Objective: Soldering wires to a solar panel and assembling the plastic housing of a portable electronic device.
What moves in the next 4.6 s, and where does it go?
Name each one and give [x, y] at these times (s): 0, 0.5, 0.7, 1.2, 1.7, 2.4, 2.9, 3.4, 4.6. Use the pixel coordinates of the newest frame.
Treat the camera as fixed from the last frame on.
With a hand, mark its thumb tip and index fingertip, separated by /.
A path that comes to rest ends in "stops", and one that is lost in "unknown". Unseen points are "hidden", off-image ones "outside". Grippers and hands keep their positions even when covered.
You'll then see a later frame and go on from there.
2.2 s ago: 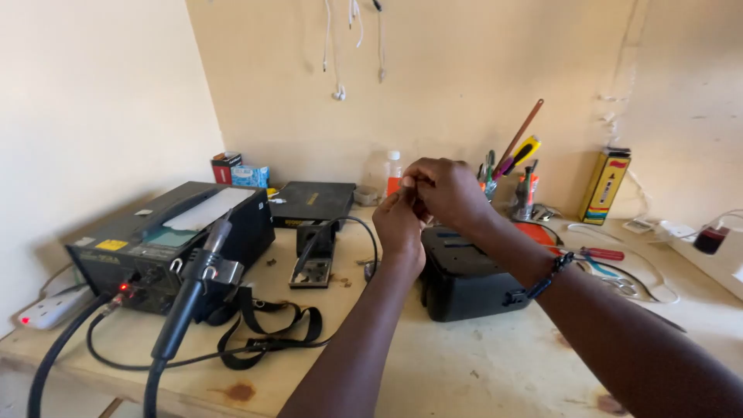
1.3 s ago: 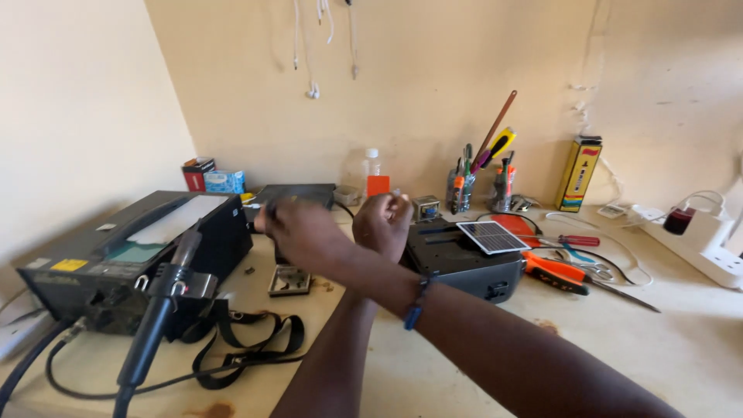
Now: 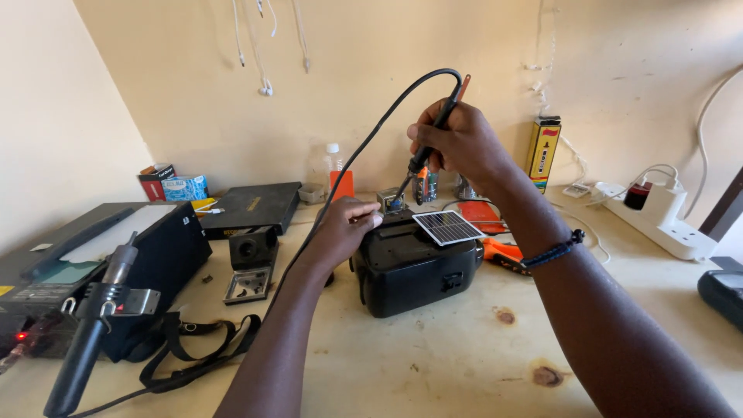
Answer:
black corded soldering iron: [426, 146] [429, 153] [431, 155] [432, 161] [428, 168] [424, 175] stops
small thin metal wire piece: [382, 210] [386, 214] [384, 217] [385, 219] [388, 225] stops
left hand: [382, 220]/[383, 202] [381, 221]/[386, 205] [378, 221]/[384, 205] [382, 221]/[386, 207] [383, 227]/[389, 219] stops
right hand: [417, 132]/[417, 129] [421, 139]/[418, 136] [424, 141]/[423, 135] [425, 153]/[426, 140] [423, 163]/[422, 149] [419, 172]/[416, 160] stops

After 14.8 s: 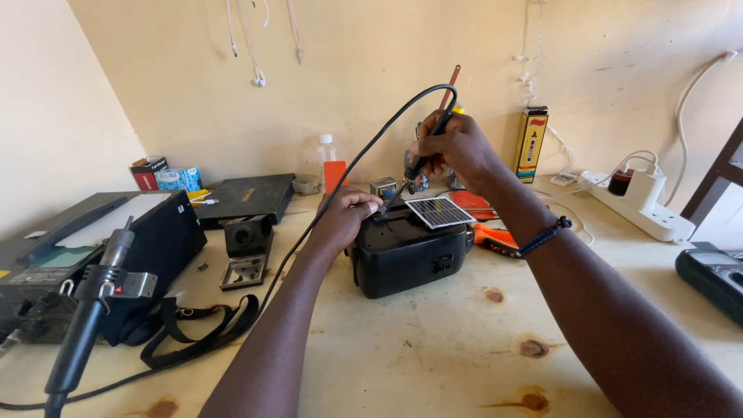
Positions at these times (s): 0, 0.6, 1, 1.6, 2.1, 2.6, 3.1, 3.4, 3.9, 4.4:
black corded soldering iron: [420, 158] [420, 160] [423, 159] [422, 159] [416, 159] [420, 158] [423, 157] [424, 156] [437, 147] [426, 162]
small thin metal wire piece: [382, 209] [381, 206] [381, 206] [376, 197] [377, 197] [376, 195] [377, 196] [379, 194] [395, 216] [393, 230]
left hand: [378, 209]/[384, 202] [372, 201]/[379, 194] [374, 201]/[377, 195] [370, 198]/[374, 191] [371, 200]/[375, 193] [371, 196]/[371, 190] [374, 198]/[373, 193] [382, 198]/[379, 191] [395, 216]/[395, 208] [391, 231]/[391, 220]
right hand: [415, 150]/[417, 142] [413, 152]/[415, 147] [417, 150]/[419, 144] [416, 149]/[418, 144] [408, 152]/[411, 146] [414, 146]/[416, 143] [417, 148]/[419, 143] [419, 147]/[422, 142] [432, 135]/[435, 130] [418, 157]/[418, 146]

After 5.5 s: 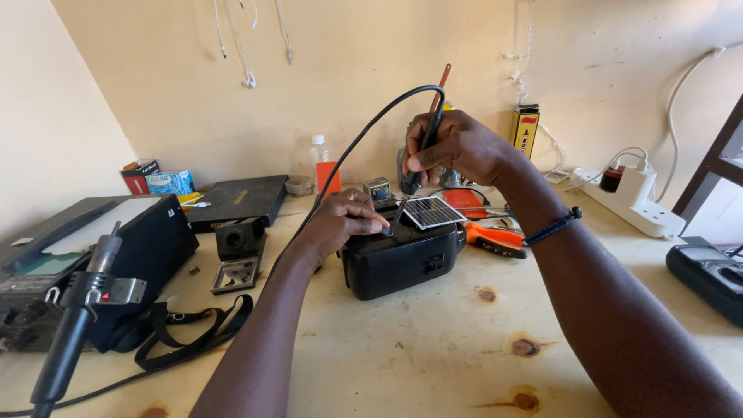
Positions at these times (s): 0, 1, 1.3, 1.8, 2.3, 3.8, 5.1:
black corded soldering iron: [416, 170] [416, 165] [431, 148] [431, 139] [417, 150] [410, 159] [410, 159]
black portable device with solar panel: [402, 250] [396, 249] [397, 249] [380, 226] stops
small thin metal wire piece: [387, 231] [379, 223] [376, 223] [362, 204] [370, 206] stops
left hand: [386, 233]/[385, 221] [376, 221]/[376, 216] [373, 219]/[373, 212] [356, 198]/[354, 191] [359, 200]/[365, 197] [362, 201]/[371, 199] [364, 206]/[370, 203]
right hand: [408, 166]/[408, 153] [409, 161]/[413, 151] [426, 131]/[430, 125] [424, 122]/[432, 118] [410, 142]/[417, 134] [401, 154]/[405, 144] [402, 152]/[407, 144]

